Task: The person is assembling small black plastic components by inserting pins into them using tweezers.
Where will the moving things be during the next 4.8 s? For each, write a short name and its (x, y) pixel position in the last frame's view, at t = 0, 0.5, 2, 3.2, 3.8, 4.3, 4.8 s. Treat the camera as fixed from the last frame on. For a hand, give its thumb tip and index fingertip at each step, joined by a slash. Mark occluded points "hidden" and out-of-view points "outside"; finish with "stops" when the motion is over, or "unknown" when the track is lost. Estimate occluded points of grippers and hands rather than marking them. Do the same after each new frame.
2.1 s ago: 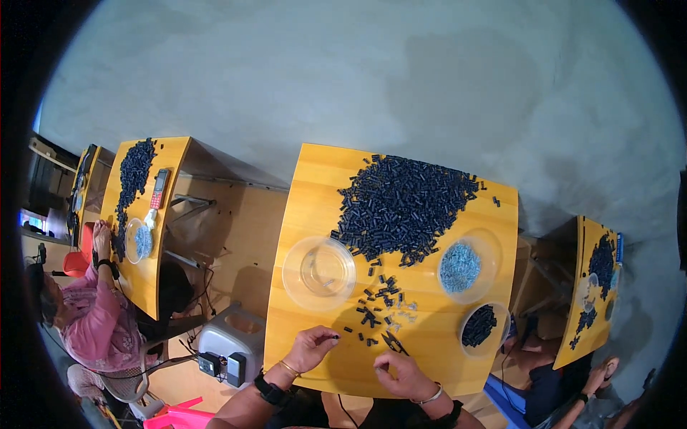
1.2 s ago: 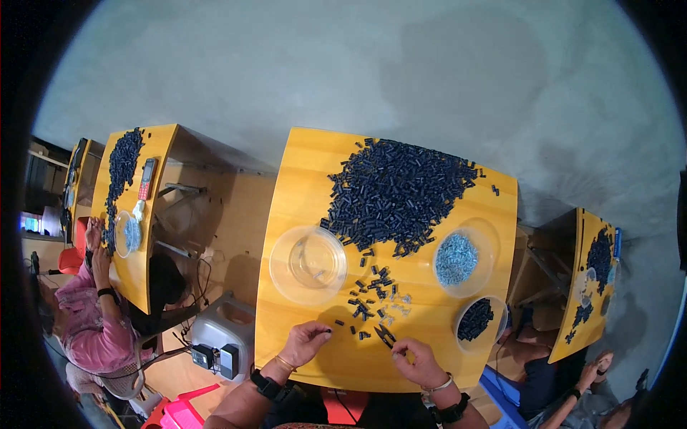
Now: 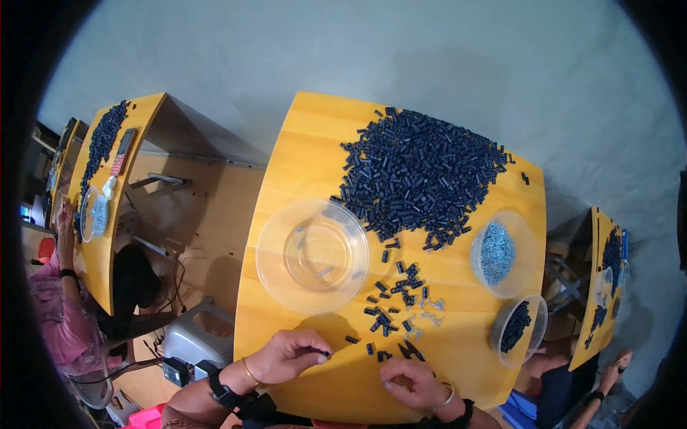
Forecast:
small black plastic housing: (326, 354) (323, 363) (310, 406) (334, 352) outside hidden hidden
left hand: (322, 363)/(329, 356) (318, 370)/(325, 365) (306, 414)/(311, 410) (331, 359)/(334, 353) outside (214, 371)/(216, 374) (240, 393)/(240, 395)
right hand: (384, 386)/(384, 381) (393, 396)/(392, 392) (386, 387)/(388, 383) (404, 390)/(403, 385) (424, 424)/(426, 421) (426, 422)/(427, 419) outside/(402, 426)

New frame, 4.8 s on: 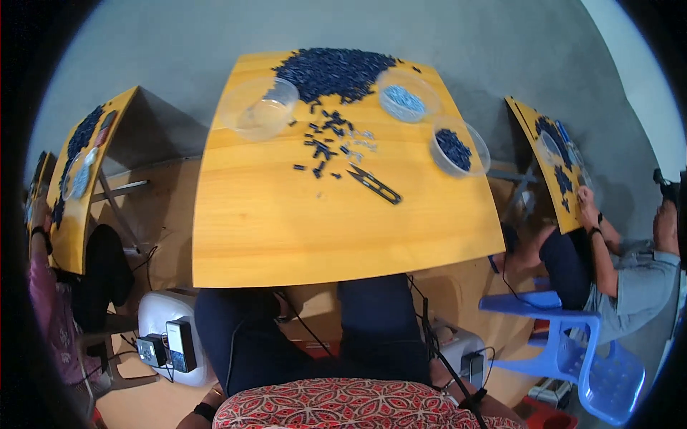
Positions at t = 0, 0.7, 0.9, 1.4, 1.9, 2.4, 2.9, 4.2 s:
left hand: (229, 379)/(229, 381) (244, 382)/(244, 384) (248, 381)/(248, 383) (249, 374)/(250, 375) (252, 347)/(253, 349) (254, 339)/(256, 340) (248, 356)/(250, 357) (208, 318)/(211, 320)
right hand: (420, 367)/(419, 364) (418, 379)/(421, 377) (415, 376)/(418, 373) (428, 382)/(430, 376) (423, 350)/(425, 345) (423, 329)/(424, 325) (413, 338)/(414, 333) (426, 336)/(423, 330)

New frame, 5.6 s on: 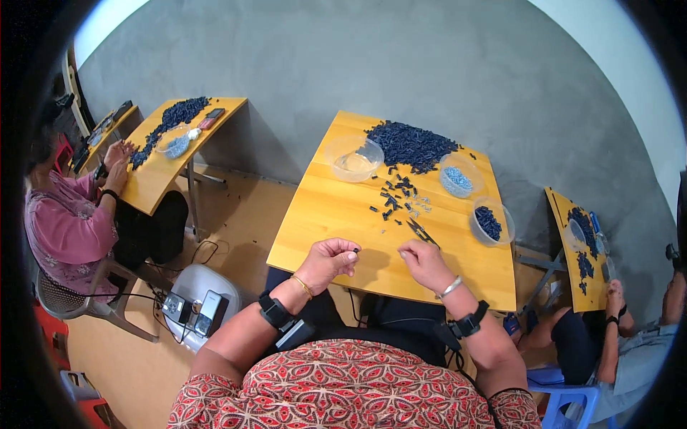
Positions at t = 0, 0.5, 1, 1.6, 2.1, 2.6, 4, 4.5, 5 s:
tiny metal spring pin: (383, 232) hidden hidden (388, 235) (373, 247) (370, 253) hidden (377, 243) (367, 252)
right hand: (402, 257)/(401, 254) (387, 236)/(385, 234) (397, 233)/(395, 226) (390, 238)/(392, 237) (375, 250)/(375, 248) (372, 254)/(372, 254) (389, 243)/(384, 240) (383, 246)/(381, 241) (371, 253)/(371, 251)

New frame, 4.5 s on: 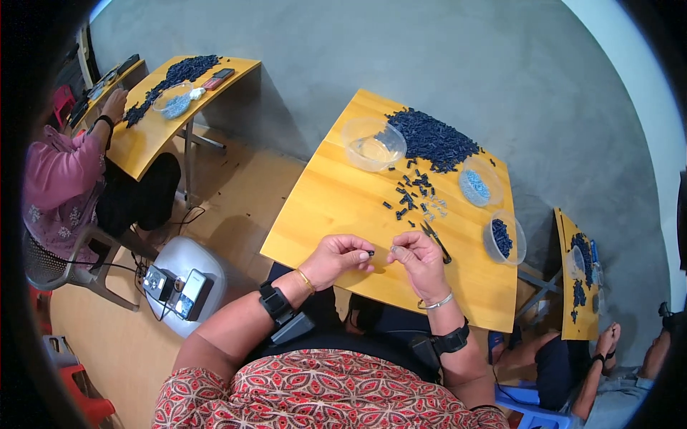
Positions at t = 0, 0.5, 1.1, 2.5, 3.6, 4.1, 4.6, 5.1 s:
tiny metal spring pin: (392, 249) (378, 256) (375, 261) hidden hidden hidden hidden hidden
small black plastic insert: hidden hidden hidden hidden hidden hidden (395, 230) (376, 245)
left hand: (365, 257)/(369, 253) (368, 258)/(371, 254) (368, 261)/(369, 260) (359, 251)/(363, 248) stops
right hand: (395, 251)/(395, 245) (381, 256)/(381, 254) (382, 260)/(378, 259) (411, 240)/(407, 238) (441, 209)/(441, 209) (411, 209)/(413, 210) (402, 232)/(398, 228) (382, 247)/(381, 242)

